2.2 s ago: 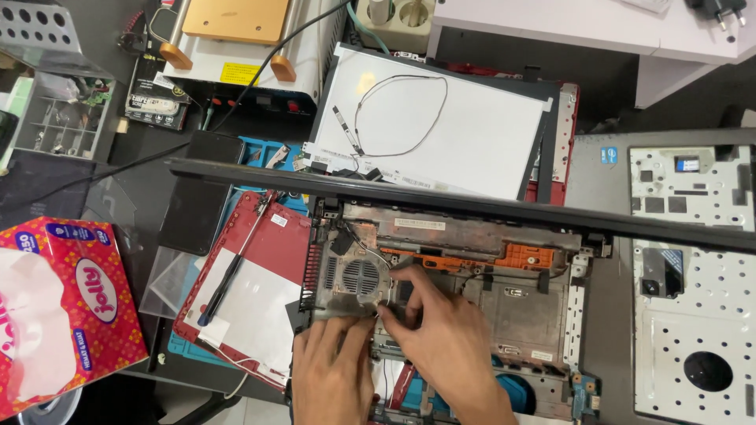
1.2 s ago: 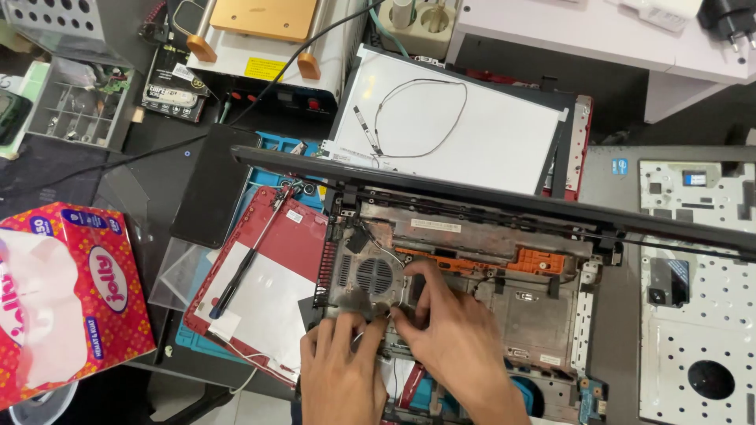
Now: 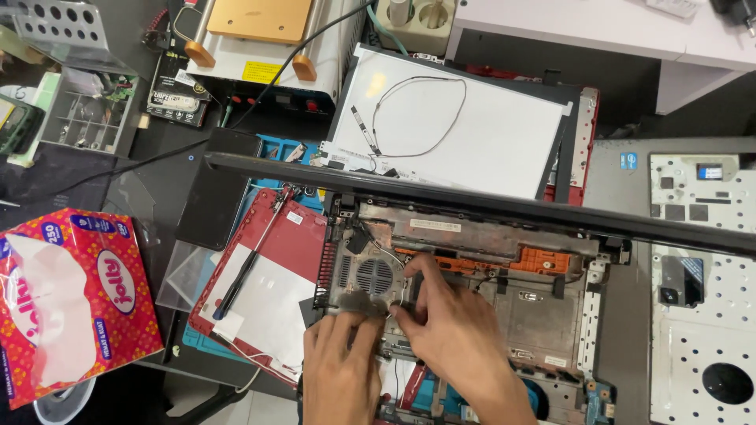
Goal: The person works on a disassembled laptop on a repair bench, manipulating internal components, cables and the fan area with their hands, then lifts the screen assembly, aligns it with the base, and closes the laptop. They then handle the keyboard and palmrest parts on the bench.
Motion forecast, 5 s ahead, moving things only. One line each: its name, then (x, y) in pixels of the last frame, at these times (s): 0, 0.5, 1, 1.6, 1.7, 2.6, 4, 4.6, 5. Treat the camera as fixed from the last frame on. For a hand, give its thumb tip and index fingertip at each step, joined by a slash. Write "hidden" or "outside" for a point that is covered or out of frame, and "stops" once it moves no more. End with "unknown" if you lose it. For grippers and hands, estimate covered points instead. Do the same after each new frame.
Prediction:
left hand: (368, 358)/(379, 317) (374, 351)/(385, 321) (364, 347)/(371, 315) (372, 343)/(375, 311) (384, 332)/(379, 314) (382, 327)/(380, 314) (380, 339)/(384, 310) (384, 347)/(386, 322) (381, 348)/(384, 320)
right hand: (396, 310)/(412, 271) (396, 307)/(410, 270) (394, 306)/(410, 271) (404, 298)/(413, 274) (405, 294)/(414, 278) (401, 301)/(412, 274) (406, 302)/(413, 272) stops

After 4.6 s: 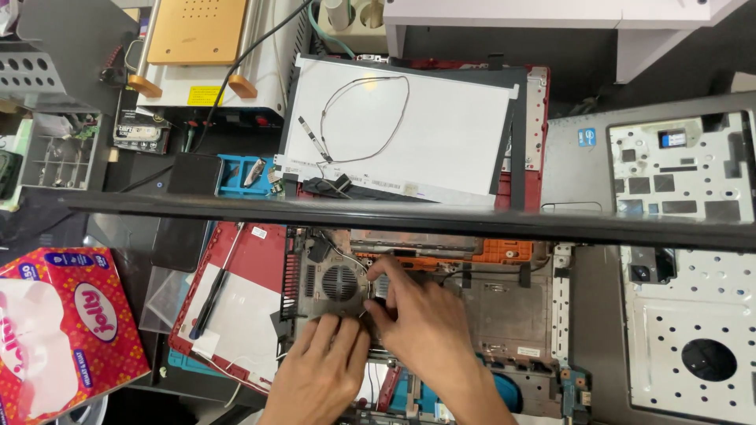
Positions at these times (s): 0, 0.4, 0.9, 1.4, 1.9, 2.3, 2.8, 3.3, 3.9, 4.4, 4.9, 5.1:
thin white and black antenna wires: (364, 311) (363, 311) (361, 313) (363, 311) (357, 315) (353, 321) (351, 323) (353, 322) (354, 323) (352, 321) (356, 319) (360, 319)
left hand: (354, 355)/(354, 331) (353, 357)/(353, 328) (344, 352)/(349, 319) (351, 360)/(355, 327) (348, 336)/(344, 320) (346, 333)/(341, 322) (354, 333)/(341, 333) (350, 329)/(338, 327) (348, 338)/(338, 340) (343, 331)/(334, 328) (344, 362)/(349, 326) (343, 365)/(350, 331)
right hand: (370, 308)/(374, 273) (370, 306)/(374, 272) (366, 313)/(372, 273) (365, 313)/(378, 275) (365, 317)/(379, 278) (359, 322)/(370, 275) (360, 323)/(369, 283) (362, 322)/(366, 276) (364, 325)/(368, 282) stops

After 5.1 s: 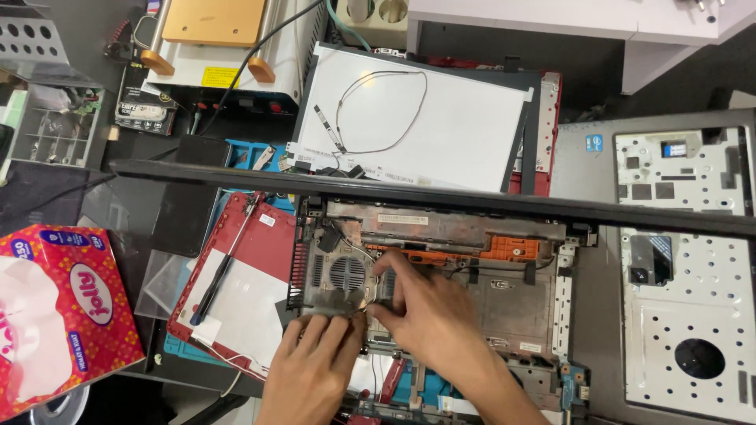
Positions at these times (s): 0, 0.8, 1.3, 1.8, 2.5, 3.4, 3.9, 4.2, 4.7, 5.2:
left hand: (346, 351)/(355, 317) (354, 357)/(356, 332) (347, 374)/(361, 334) (348, 344)/(348, 324) (350, 333)/(347, 311) (344, 349)/(350, 317) (343, 351)/(358, 309) (342, 355)/(361, 312) (355, 353)/(353, 324) (357, 359)/(357, 311)

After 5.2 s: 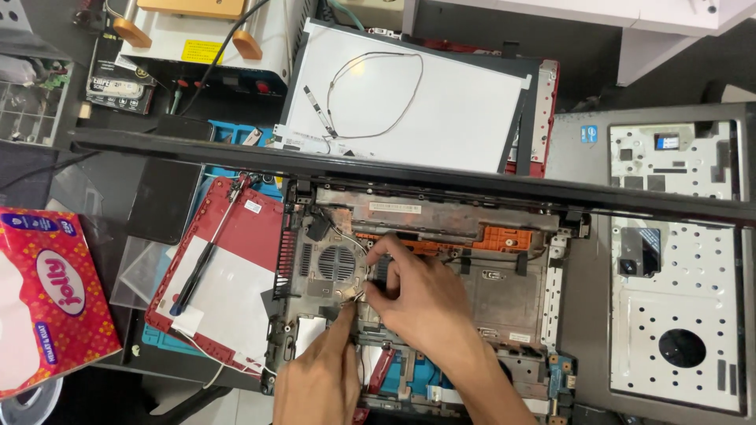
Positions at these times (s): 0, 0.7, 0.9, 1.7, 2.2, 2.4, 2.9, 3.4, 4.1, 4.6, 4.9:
left hand: (346, 348)/(347, 300) (331, 360)/(349, 298) (332, 363)/(347, 299) (343, 322)/(336, 309) (343, 326)/(344, 314) (344, 318)/(343, 313) (342, 314)/(337, 306) (350, 310)/(342, 307) (345, 319)/(338, 336) (345, 318)/(332, 341) (344, 314)/(332, 341)

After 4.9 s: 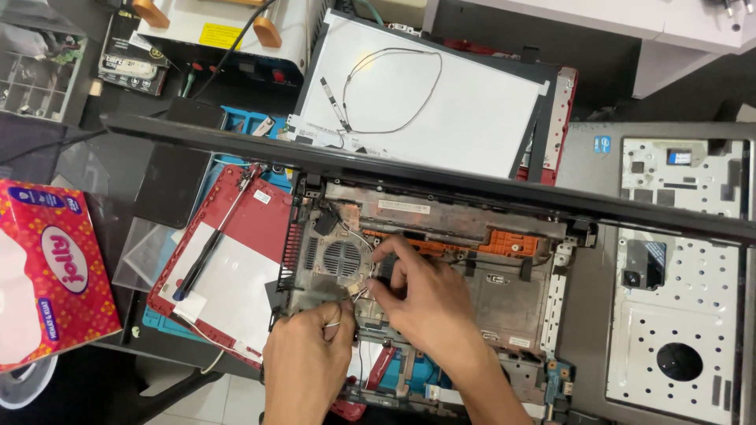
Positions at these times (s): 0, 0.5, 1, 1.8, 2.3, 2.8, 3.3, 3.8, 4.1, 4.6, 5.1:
left hand: (347, 306)/(334, 332) (340, 344)/(351, 298) (333, 338)/(349, 296) (331, 324)/(359, 284) (328, 323)/(362, 278) (354, 300)/(354, 294) (343, 304)/(338, 301) (337, 297)/(334, 292) (326, 310)/(339, 282) (313, 345)/(336, 302) (308, 337)/(326, 296)
right hand: (371, 287)/(382, 261) (372, 288)/(383, 263) (370, 287)/(383, 263) (373, 286)/(382, 260) (376, 290)/(382, 260) (375, 285)/(383, 257) (374, 284)/(382, 258) (372, 283)/(384, 257) (373, 284)/(383, 257) (373, 286)/(382, 262) (353, 341)/(355, 313)

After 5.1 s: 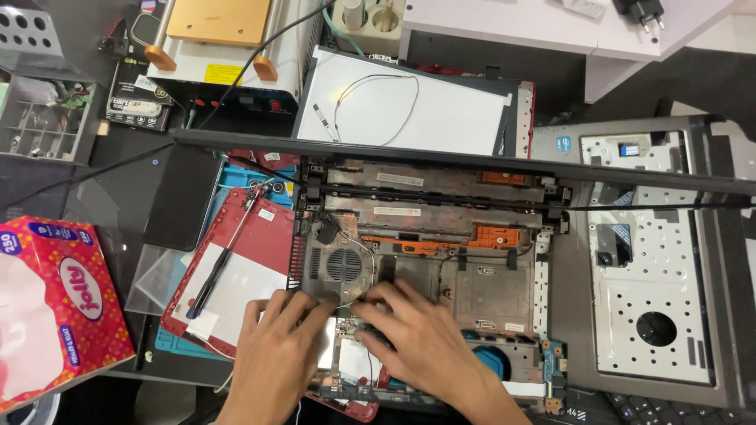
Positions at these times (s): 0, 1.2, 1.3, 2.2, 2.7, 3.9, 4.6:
left hand: (318, 339)/(332, 298) (315, 358)/(316, 326) (316, 357)/(316, 326) (241, 386)/(225, 388) (321, 318)/(313, 314) (333, 318)/(328, 315) (341, 310)/(338, 309)
right hand: (360, 336)/(359, 312) (366, 357)/(343, 306) (367, 354)/(345, 312) (360, 346)/(351, 315) (362, 345)/(352, 311) (366, 353)/(364, 315) (382, 352)/(388, 333)

